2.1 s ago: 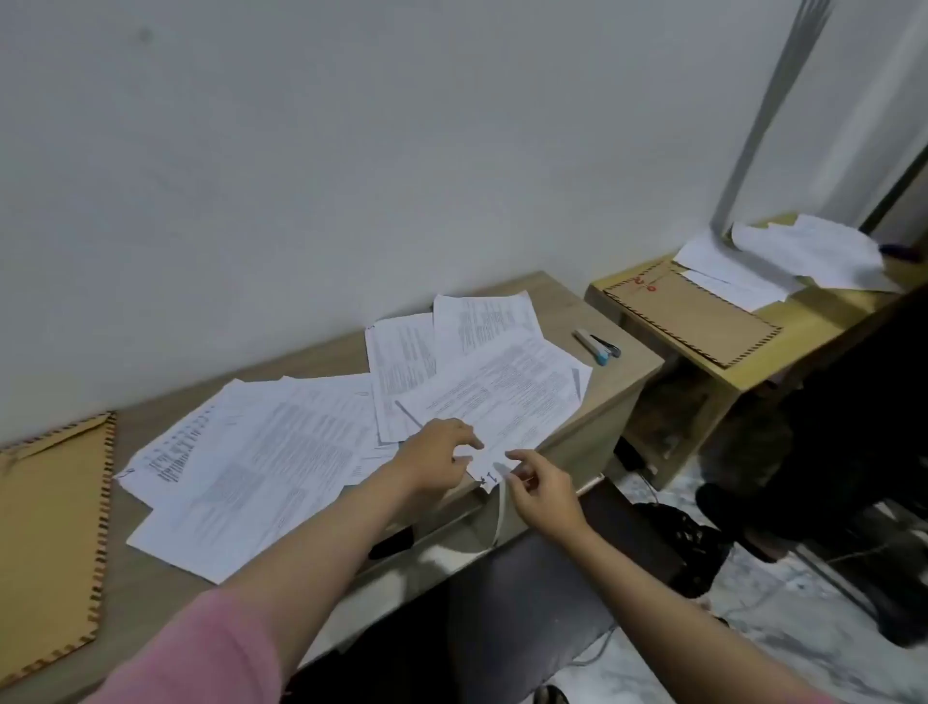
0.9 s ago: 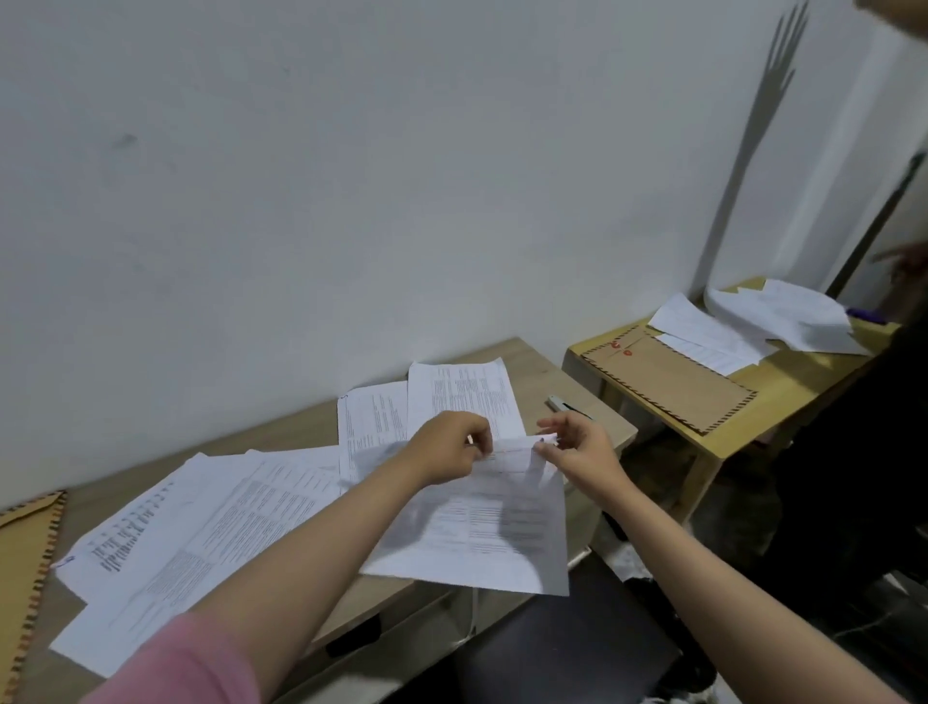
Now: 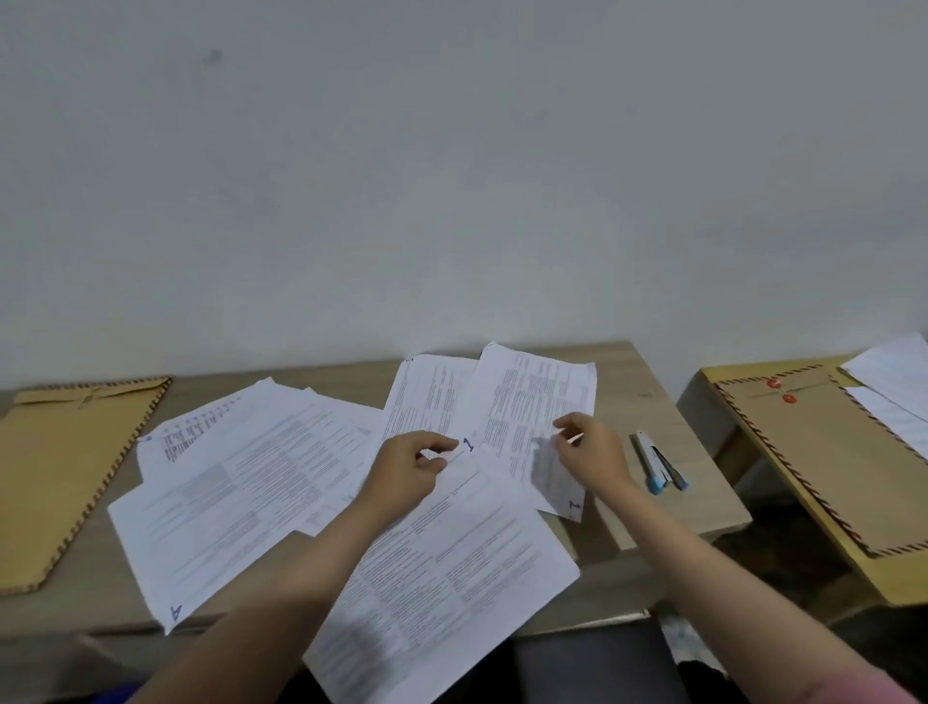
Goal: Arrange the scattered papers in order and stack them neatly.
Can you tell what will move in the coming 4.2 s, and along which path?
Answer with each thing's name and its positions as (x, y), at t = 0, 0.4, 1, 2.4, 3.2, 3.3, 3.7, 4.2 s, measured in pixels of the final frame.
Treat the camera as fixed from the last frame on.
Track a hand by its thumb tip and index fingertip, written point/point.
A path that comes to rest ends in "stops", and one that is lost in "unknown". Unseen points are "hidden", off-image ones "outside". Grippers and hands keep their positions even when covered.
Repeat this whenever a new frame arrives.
printed sheet marked 1: (435, 581) (426, 589) (424, 587) (494, 459) (483, 450) (483, 447) (478, 456) (480, 455)
printed sheet marked 2: (525, 425) (525, 425) (526, 432) (510, 423) (496, 423) (496, 422) (497, 428) (493, 430)
left hand: (442, 458)/(456, 441) (435, 475)/(448, 460) (439, 474)/(455, 460) (490, 353)/(523, 337) (482, 355)/(523, 335) (483, 355)/(525, 336) (482, 357)/(519, 343) (497, 353)/(514, 334)
right hand: (556, 436)/(554, 427) (550, 508)/(582, 513) (592, 487)/(598, 473) (560, 351)/(566, 327) (567, 337)/(562, 320) (568, 335)/(561, 318) (545, 352)/(553, 317) (528, 332)/(538, 327)

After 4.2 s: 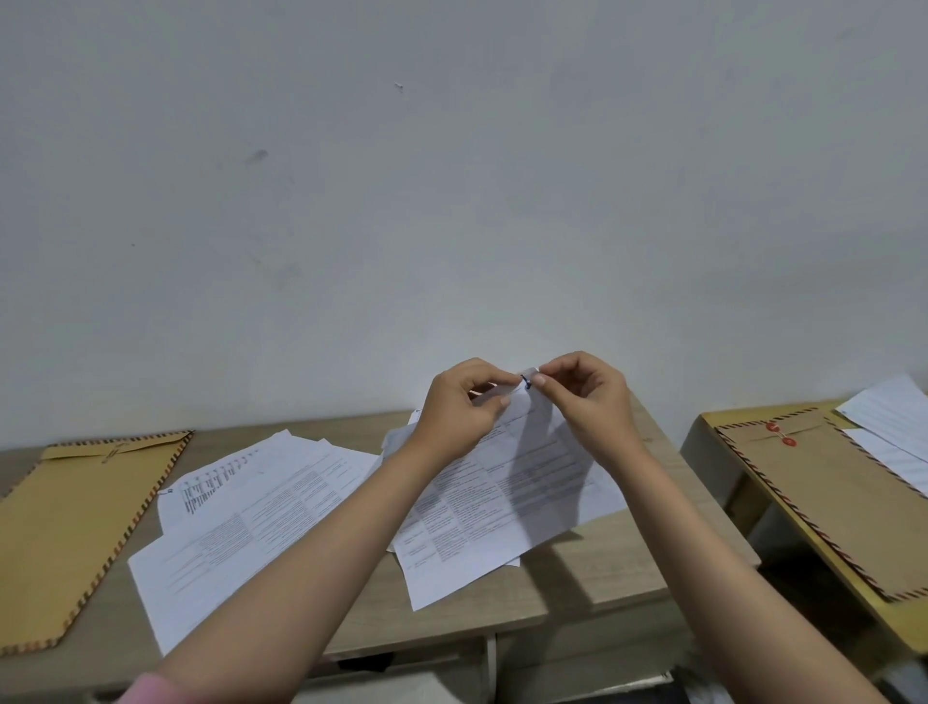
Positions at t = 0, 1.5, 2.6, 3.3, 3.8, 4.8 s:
printed sheet marked 1: (493, 494) (438, 471) (425, 582) (433, 594) (458, 572) (460, 569)
printed sheet marked 2: (503, 472) (446, 459) hidden hidden hidden hidden
printed sheet marked 3: (441, 464) (441, 464) (492, 503) (500, 520) (474, 536) hidden
left hand: (505, 398)/(520, 381) (432, 348)/(445, 343) (411, 465)/(420, 457) (406, 479)/(415, 470) (431, 454)/(436, 439) (437, 448)/(444, 430)
right hand: (532, 378)/(541, 374) (497, 352)/(496, 340) (501, 453)/(507, 438) (478, 470)/(471, 454) (479, 445)/(476, 433) (480, 456)/(476, 437)

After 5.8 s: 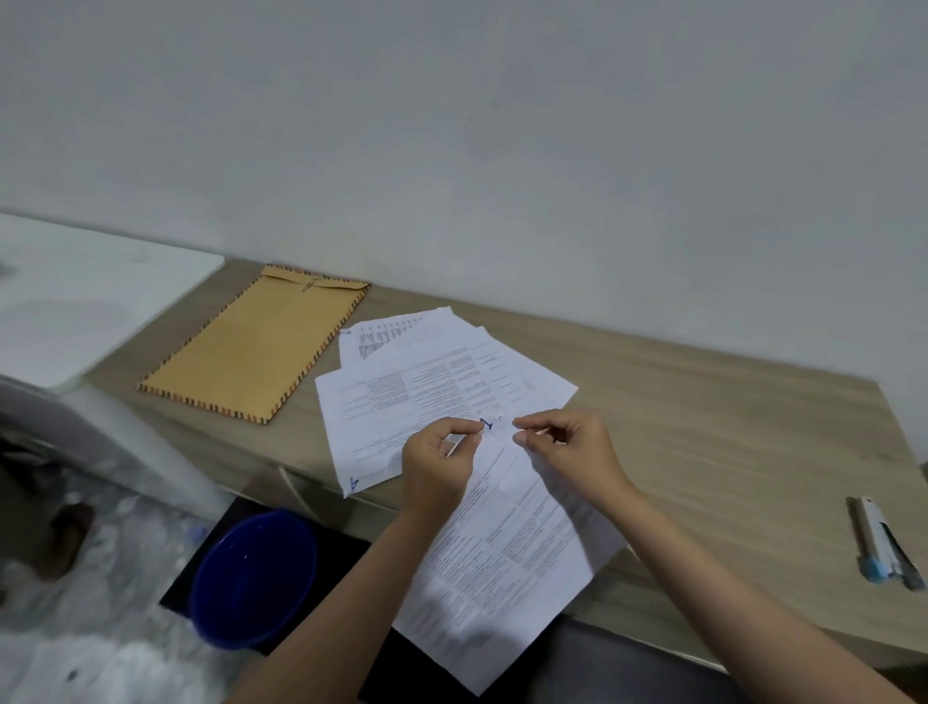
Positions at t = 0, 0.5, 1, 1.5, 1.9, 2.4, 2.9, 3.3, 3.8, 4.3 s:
printed sheet marked 1: (496, 552) (337, 551) (286, 579) (316, 513) (325, 391) (393, 358) (405, 370) (416, 363) (428, 381) (401, 500)
printed sheet marked 4: (420, 404) (420, 404) (431, 409) (423, 396) (444, 312) (431, 347) (437, 362) (444, 353) (423, 357) (364, 474)
left hand: (475, 438)/(481, 433) (327, 489)/(330, 484) (277, 518)/(280, 511) (285, 435)/(288, 427) (298, 268)/(299, 255) (377, 236)/(375, 214) (400, 238)/(405, 222) (429, 233)/(436, 220) (460, 244)/(486, 228) (439, 360)/(458, 350)
right hand: (516, 437)/(514, 423) (371, 439)/(354, 427) (351, 464)/(330, 466) (332, 336)/(325, 331) (367, 202)/(366, 195) (426, 223)/(419, 206) (445, 239)/(438, 215) (472, 236)/(466, 214) (517, 271)/(526, 234) (478, 403)/(481, 365)

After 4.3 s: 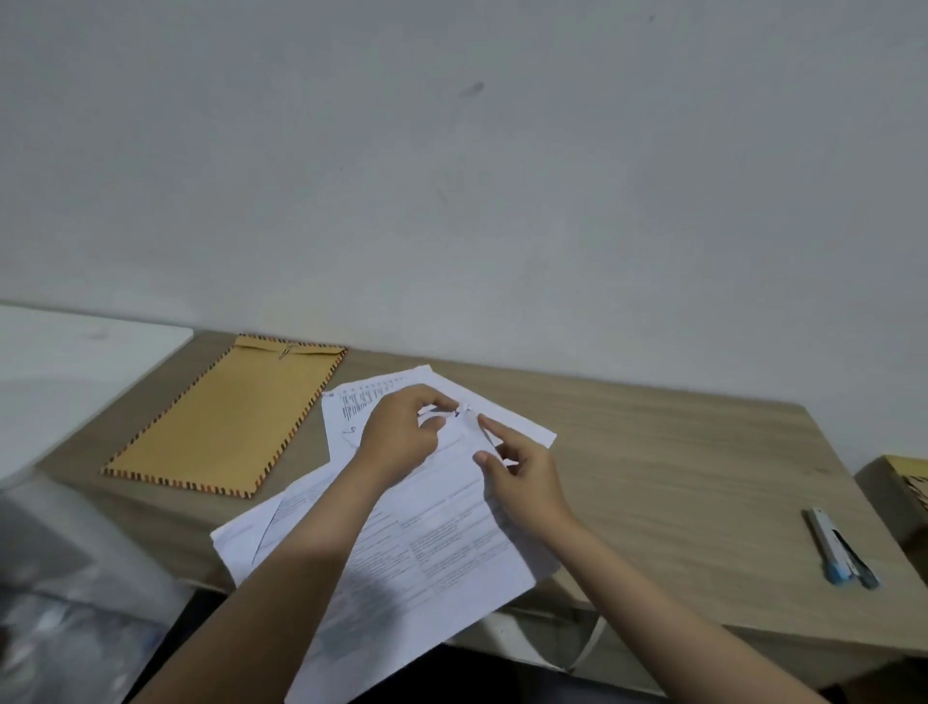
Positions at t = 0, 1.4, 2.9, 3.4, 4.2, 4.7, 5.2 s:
printed sheet marked 1: (413, 559) (364, 564) (435, 473) (444, 483) (428, 494) (428, 503) (354, 531)
printed sheet marked 5: (471, 421) (466, 442) (510, 418) hidden hidden hidden hidden
left hand: (439, 416)/(456, 404) (390, 454)/(399, 447) (476, 363)/(484, 350) (480, 377)/(484, 364) (461, 387)/(470, 368) (453, 393)/(468, 375) (347, 417)/(350, 397)
right hand: (480, 453)/(479, 417) (399, 410)/(384, 390) (527, 358)/(526, 348) (508, 385)/(507, 363) (494, 394)/(490, 370) (490, 401)/(491, 382) (380, 398)/(378, 392)

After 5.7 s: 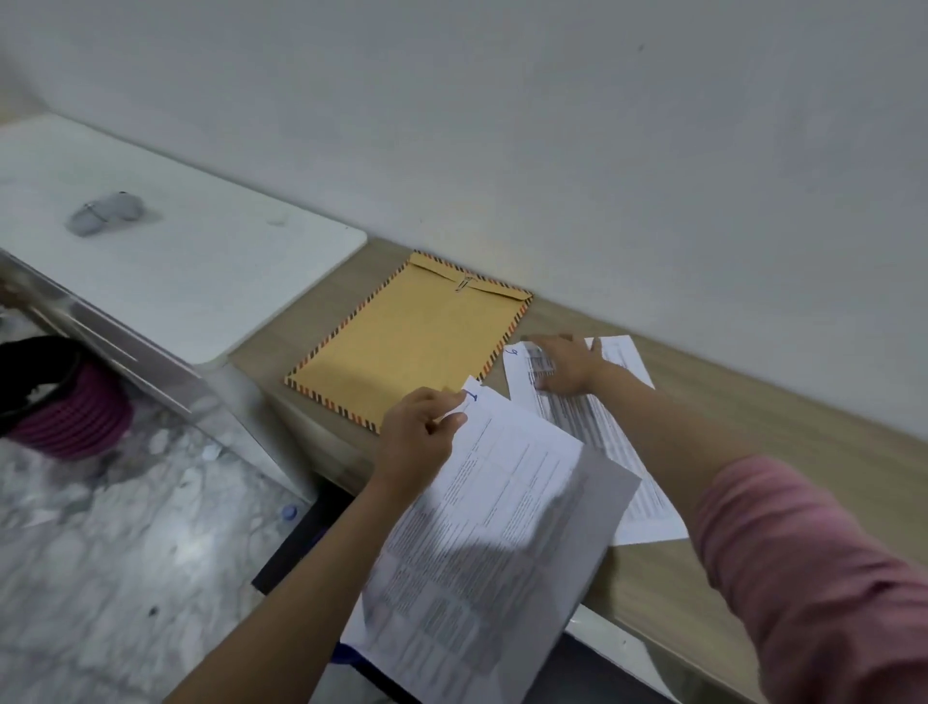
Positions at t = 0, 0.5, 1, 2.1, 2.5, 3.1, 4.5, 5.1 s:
printed sheet marked 1: (478, 552) (504, 555) (633, 526) (688, 568) (696, 553) (711, 574) (701, 546) (727, 562)
printed sheet marked 6: (592, 435) (633, 474) (707, 489) hidden hidden hidden hidden hidden
left hand: (460, 414)/(463, 394) (494, 421)/(496, 395) (630, 365)/(639, 344) (745, 417)/(775, 402) (736, 391)/(759, 376) (768, 433)/(798, 423) (727, 419)/(775, 414) (784, 416)/(824, 390)
right hand: (536, 384)/(528, 336) (577, 374)/(559, 350) (724, 364)/(709, 332) (818, 462)/(829, 429) (840, 483)/(862, 449) (846, 459)/(862, 420) (897, 473)/(912, 445) (868, 433)/(881, 404)

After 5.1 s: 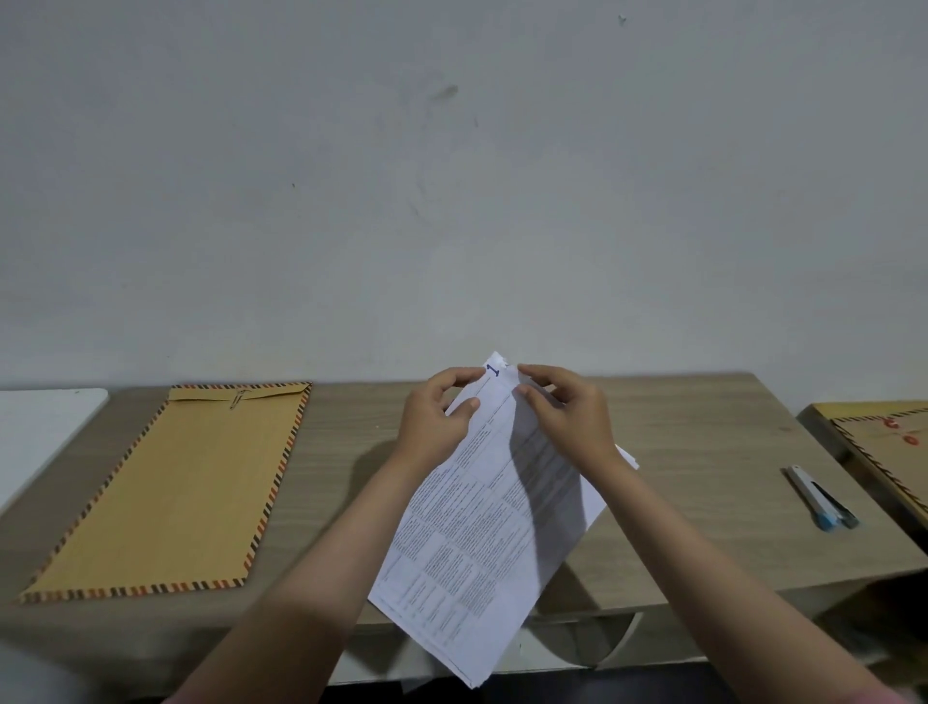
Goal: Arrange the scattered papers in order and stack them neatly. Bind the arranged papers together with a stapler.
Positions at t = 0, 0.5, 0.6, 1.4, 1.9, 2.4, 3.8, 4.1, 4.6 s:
printed sheet marked 1: (486, 520) (485, 536) (486, 542) (625, 440) (660, 471) (660, 510) (680, 511) stops
small blue and white stapler: (819, 498) (819, 498) (819, 498) (819, 498) (819, 498) (820, 503) (785, 461) (775, 467) (772, 461)
left hand: (477, 400)/(486, 374) (475, 404)/(500, 377) (481, 407)/(507, 379) (592, 334)/(609, 308) (678, 360)/(704, 347) (691, 441)/(722, 432) (742, 443)/(754, 438) (741, 445)/(755, 441) (744, 446)/(763, 440)
right hand: (520, 389)/(519, 369) (523, 403)/(515, 382) (528, 407)/(521, 383) (702, 341)/(695, 326) (755, 406)/(754, 391) (814, 502)/(838, 482) (786, 466)/(778, 442) (782, 473)/(767, 450) (782, 469)/(768, 446)

